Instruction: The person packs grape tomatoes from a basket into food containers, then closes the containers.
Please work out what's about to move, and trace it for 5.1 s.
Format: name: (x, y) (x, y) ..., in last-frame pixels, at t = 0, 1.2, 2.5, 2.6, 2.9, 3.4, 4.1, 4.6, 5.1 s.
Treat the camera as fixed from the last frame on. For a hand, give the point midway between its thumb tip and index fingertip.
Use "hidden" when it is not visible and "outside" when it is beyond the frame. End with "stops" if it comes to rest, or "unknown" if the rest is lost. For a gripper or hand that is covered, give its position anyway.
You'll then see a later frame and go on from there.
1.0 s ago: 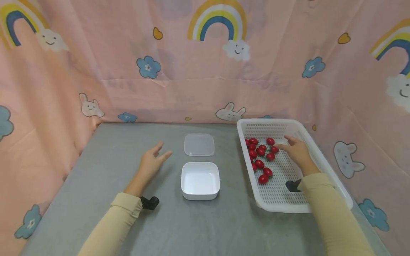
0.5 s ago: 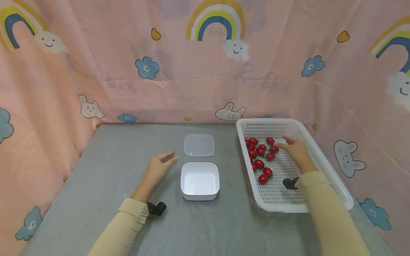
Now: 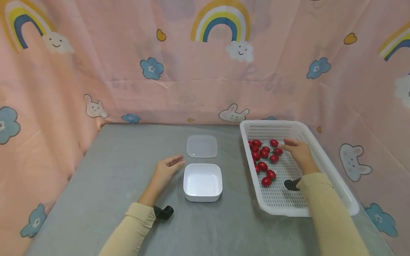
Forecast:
red grape tomato: (278, 151) (278, 151) (277, 152) (277, 152) (277, 151) (277, 146) (273, 141) (268, 137) (264, 134)
left hand: (190, 159) (194, 165) stops
right hand: (286, 141) (285, 144) (282, 149) (282, 149) (281, 149) (283, 143) (278, 138) (274, 134) (271, 131)

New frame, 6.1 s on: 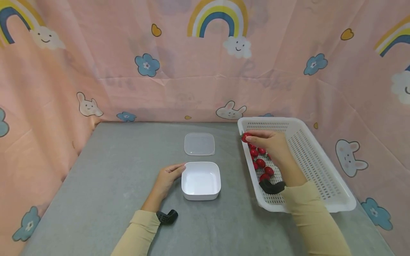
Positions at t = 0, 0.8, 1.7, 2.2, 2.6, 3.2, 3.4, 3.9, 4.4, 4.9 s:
red grape tomato: (246, 137) (231, 148) (213, 160) (202, 167) (197, 170) (193, 172) (191, 173) stops
right hand: (252, 134) (236, 145) (219, 156) (208, 165) (202, 169) (197, 170) (196, 171) stops

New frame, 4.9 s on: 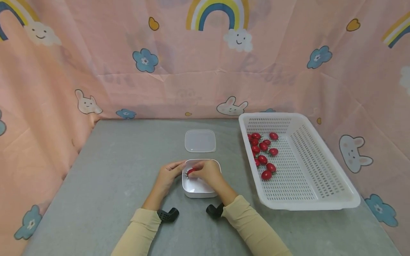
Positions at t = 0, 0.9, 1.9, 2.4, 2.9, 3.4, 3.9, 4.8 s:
right hand: (197, 172) (197, 167) (226, 144) (255, 134) (274, 132) (280, 139) (277, 145) (277, 145)

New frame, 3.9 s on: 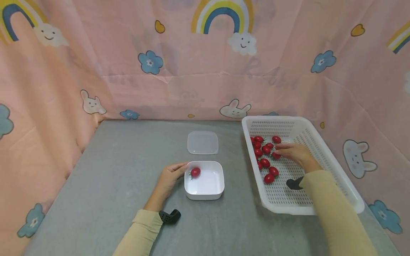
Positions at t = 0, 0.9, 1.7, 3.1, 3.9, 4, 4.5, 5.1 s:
red grape tomato: (276, 155) (277, 151) (267, 139) (226, 144) (204, 160) (202, 164) (196, 173) (192, 179)
right hand: (280, 148) (280, 148) (271, 136) (230, 141) (208, 159) (207, 161) (201, 171) (197, 178)

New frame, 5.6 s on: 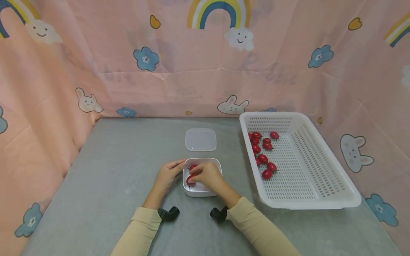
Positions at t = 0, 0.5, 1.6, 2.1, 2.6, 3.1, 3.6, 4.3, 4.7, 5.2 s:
red grape tomato: (268, 146) (268, 146) (268, 146) (268, 146) (268, 146) (268, 146) (268, 146) (263, 145) (259, 134) (247, 129)
right hand: (195, 177) (197, 165) (244, 124) (263, 122) (273, 128) (274, 136) (272, 141) (269, 143) (266, 131) (256, 127)

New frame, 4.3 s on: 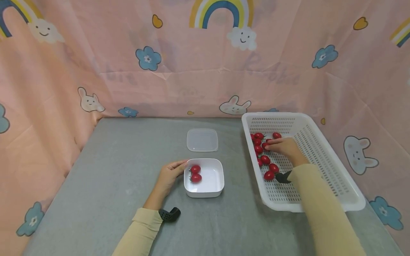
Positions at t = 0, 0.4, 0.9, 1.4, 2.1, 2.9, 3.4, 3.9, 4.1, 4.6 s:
red grape tomato: (266, 146) (262, 135) (250, 130) (232, 134) (203, 157) (193, 176) (193, 178) (190, 182) (190, 183) (190, 187)
right hand: (271, 144) (269, 132) (258, 128) (240, 132) (210, 155) (199, 175) (198, 177) (196, 181) stops

